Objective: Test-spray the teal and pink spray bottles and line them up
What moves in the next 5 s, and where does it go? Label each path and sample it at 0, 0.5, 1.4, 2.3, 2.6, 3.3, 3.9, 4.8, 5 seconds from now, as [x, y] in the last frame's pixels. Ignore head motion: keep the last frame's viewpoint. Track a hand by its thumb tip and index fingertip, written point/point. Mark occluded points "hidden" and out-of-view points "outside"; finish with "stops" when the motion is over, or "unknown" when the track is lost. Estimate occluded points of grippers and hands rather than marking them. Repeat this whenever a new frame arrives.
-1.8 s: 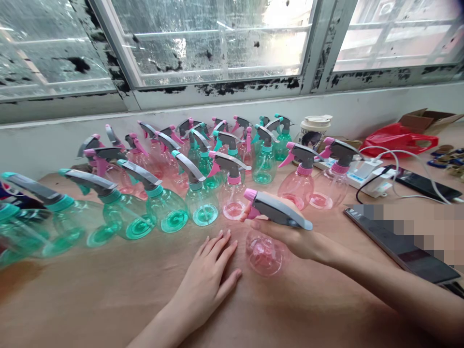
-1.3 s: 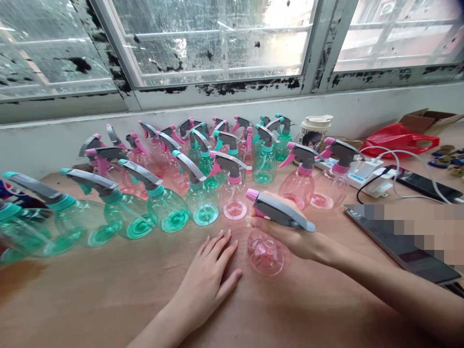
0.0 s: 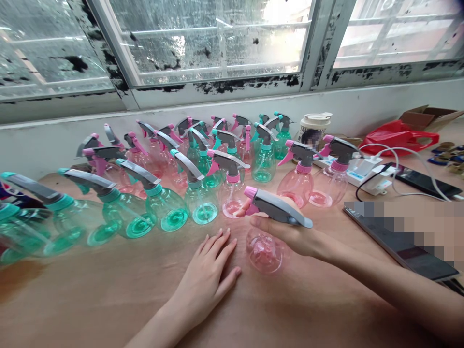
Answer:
pink spray bottle: [268, 236] [268, 236] [268, 236] [271, 238] [269, 236] [267, 241] [280, 208] [264, 183] [265, 182]
right hand: [248, 221]/[249, 220] [247, 219]/[254, 224] [250, 220]/[237, 206] [250, 225]/[266, 227] [253, 222]/[260, 223] [250, 226]/[259, 210] [275, 208]/[280, 199] [257, 182]/[270, 168] [269, 194]/[278, 177]

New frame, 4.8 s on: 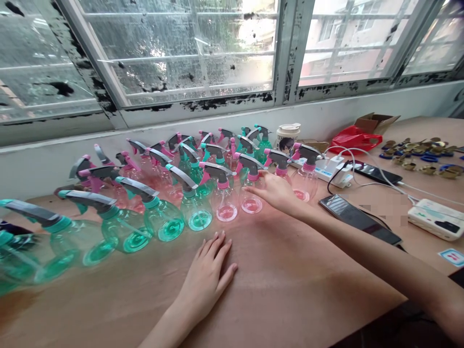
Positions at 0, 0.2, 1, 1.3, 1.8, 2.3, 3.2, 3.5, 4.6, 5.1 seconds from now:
darker pink spray bottle: [279, 174] [279, 174] [280, 178] [283, 183] [308, 214] [301, 218] [253, 235] [254, 242] [256, 247] [255, 246]
right hand: [245, 187]/[255, 174] [256, 196]/[262, 181] [271, 177]/[277, 168] [274, 183]/[282, 174] [294, 217]/[293, 192] [281, 197]/[274, 195] [238, 230]/[245, 231] [238, 244]/[249, 246] [245, 249]/[238, 246] [237, 249]/[245, 247]

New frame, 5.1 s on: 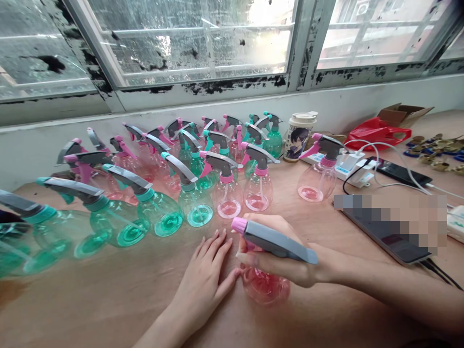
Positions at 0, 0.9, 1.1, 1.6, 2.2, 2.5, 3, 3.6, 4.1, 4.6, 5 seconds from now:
right hand: [241, 260]/[250, 258] [244, 256]/[239, 253] [243, 253]/[240, 249] [244, 249]/[256, 252] [243, 255]/[243, 252] [244, 253]/[242, 252] [248, 246]/[255, 256] [243, 255]/[240, 246] [244, 253]/[239, 242] [245, 246]/[252, 253] [245, 246]/[252, 252]

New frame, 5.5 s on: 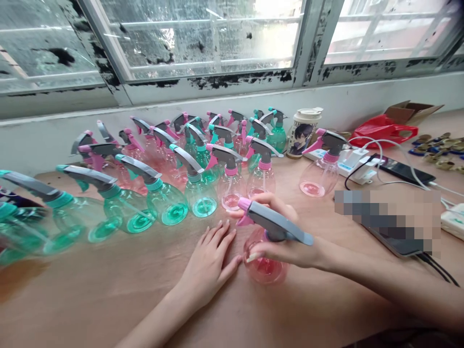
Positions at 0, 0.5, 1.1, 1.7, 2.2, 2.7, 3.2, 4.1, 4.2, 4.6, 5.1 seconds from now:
darker pink spray bottle: [268, 246] [272, 244] [301, 182] [293, 172] stops
pale pink spray bottle: [321, 167] [321, 167] [321, 167] [321, 167] [321, 167] [331, 162] [360, 172] [327, 252] [328, 255] [336, 260] [323, 262]
right hand: [242, 258]/[246, 212] [270, 250]/[270, 234] [299, 175]/[300, 166] [290, 161]/[293, 161] [310, 168]/[311, 160] [323, 153]/[325, 148] [354, 154]/[353, 155] [306, 252]/[321, 238] [308, 255]/[313, 228] [298, 250]/[289, 212] [288, 233]/[284, 227]

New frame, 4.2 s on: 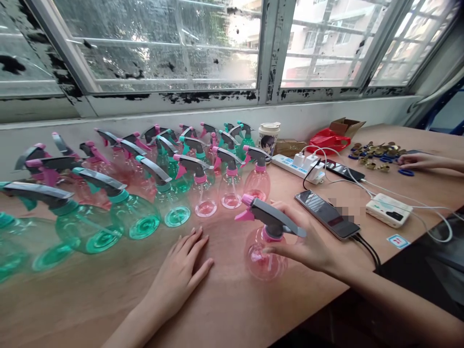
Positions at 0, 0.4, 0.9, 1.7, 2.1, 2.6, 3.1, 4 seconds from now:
pale pink spray bottle: [268, 243] [265, 243] [261, 247] [250, 257] [250, 258] [251, 259] [254, 258] [252, 261]
right hand: [261, 248]/[267, 225] [249, 244]/[244, 212] [243, 230]/[241, 226] [234, 245]/[231, 239] [239, 243]/[230, 235] [233, 239]/[236, 239] [242, 240]/[232, 219] [235, 252]/[219, 233]

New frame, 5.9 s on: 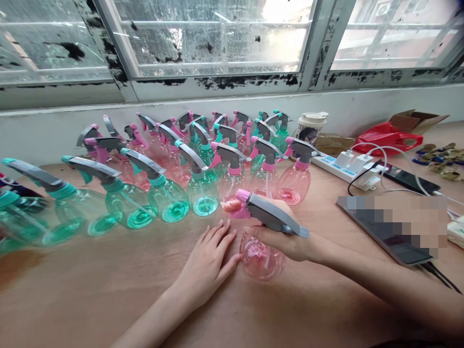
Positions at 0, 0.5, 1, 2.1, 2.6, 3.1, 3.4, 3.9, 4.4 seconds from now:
pale pink spray bottle: [265, 242] [264, 241] [263, 240] [265, 240] [265, 240] [265, 240] [265, 240] [269, 241] [351, 197]
right hand: [249, 230]/[237, 226] [240, 230]/[251, 229] [240, 232]/[237, 224] [254, 233]/[243, 226] [243, 229]/[246, 228] [245, 233]/[235, 217] [240, 239]/[231, 213] [254, 253]/[247, 214] [353, 188]/[344, 184]

